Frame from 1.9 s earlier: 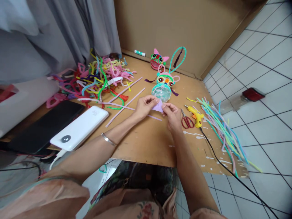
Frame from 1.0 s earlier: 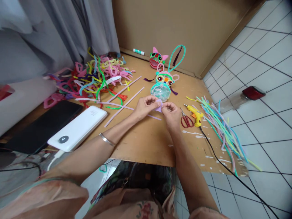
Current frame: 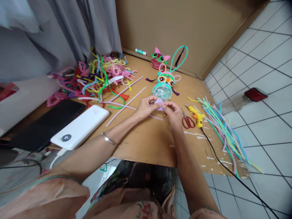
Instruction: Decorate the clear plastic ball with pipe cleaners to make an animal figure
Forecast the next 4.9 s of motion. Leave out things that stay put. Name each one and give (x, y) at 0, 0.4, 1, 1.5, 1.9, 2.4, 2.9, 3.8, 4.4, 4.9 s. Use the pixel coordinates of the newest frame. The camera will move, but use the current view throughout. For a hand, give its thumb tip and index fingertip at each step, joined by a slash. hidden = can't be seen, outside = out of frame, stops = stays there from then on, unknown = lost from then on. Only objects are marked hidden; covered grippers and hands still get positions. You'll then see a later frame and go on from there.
lilac pipe cleaner triangle: (159, 104) (160, 103) (158, 106) (163, 101) (165, 100) (162, 100) (162, 103) (175, 85) (173, 87) (172, 89)
left hand: (164, 106)/(160, 103) (165, 105)/(160, 102) (161, 97)/(157, 102) (159, 95)/(158, 104) (165, 104)/(160, 107) (160, 97)/(156, 102) (160, 97)/(157, 100) (167, 95)/(159, 82) (164, 98)/(158, 84) (163, 98)/(158, 82)
right hand: (163, 105)/(164, 106) (164, 104)/(164, 106) (168, 101)/(163, 107) (170, 102)/(168, 107) (172, 101)/(168, 107) (162, 105)/(162, 109) (165, 104)/(165, 105) (176, 87)/(174, 87) unknown

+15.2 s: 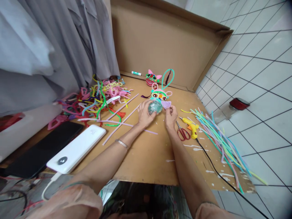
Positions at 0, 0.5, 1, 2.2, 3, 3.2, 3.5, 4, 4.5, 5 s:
left hand: (155, 112)/(153, 102) (154, 111)/(153, 101) (154, 110)/(153, 102) (156, 112)/(153, 103) (155, 111)/(151, 101) (156, 112)/(151, 101) (157, 112)/(152, 102) (158, 113)/(154, 102) (159, 114)/(156, 103) (161, 114)/(156, 103)
right hand: (168, 107)/(166, 108) (166, 107)/(165, 107) (169, 107)/(167, 106) (164, 106)/(162, 106) stops

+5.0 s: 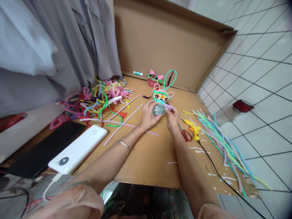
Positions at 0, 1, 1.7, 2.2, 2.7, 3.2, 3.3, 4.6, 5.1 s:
lilac pipe cleaner triangle: (168, 107) (169, 107) (169, 107) (169, 106) (169, 107) (169, 107) (169, 107) (158, 120) (158, 122)
left hand: (163, 115)/(158, 104) (160, 115)/(158, 104) (159, 116)/(158, 104) (161, 116)/(158, 104) (161, 116)/(158, 104) (161, 115)/(158, 104) (161, 115)/(158, 104) (157, 120)/(157, 119) (157, 121)/(158, 122)
right hand: (165, 107)/(166, 107) (166, 108)/(167, 107) (166, 108)/(168, 107) (167, 107)/(168, 107) (166, 108)/(168, 107) (167, 108)/(168, 107) (167, 108)/(168, 107) (154, 122)/(156, 121) (153, 123)/(154, 123)

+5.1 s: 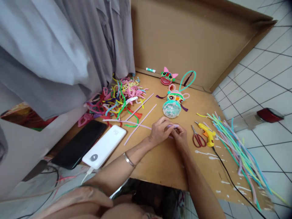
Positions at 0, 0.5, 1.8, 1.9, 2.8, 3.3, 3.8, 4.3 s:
lilac pipe cleaner triangle: (174, 127) (173, 126) (175, 123) (175, 124) (172, 124) (176, 126) (182, 125) (184, 123)
left hand: (174, 126)/(174, 126) (172, 123)/(171, 125) (174, 126)/(172, 124) (173, 123)/(170, 126) (164, 115)/(163, 122) (169, 119)/(168, 125) (164, 114)/(167, 120) (169, 119)/(170, 125)
right hand: (169, 128)/(169, 127) (169, 128)/(169, 129) (179, 125)/(177, 130) (180, 125)/(177, 130) (178, 126)/(174, 129) (180, 128)/(176, 130) (185, 126)/(182, 129) (187, 126)/(183, 129)

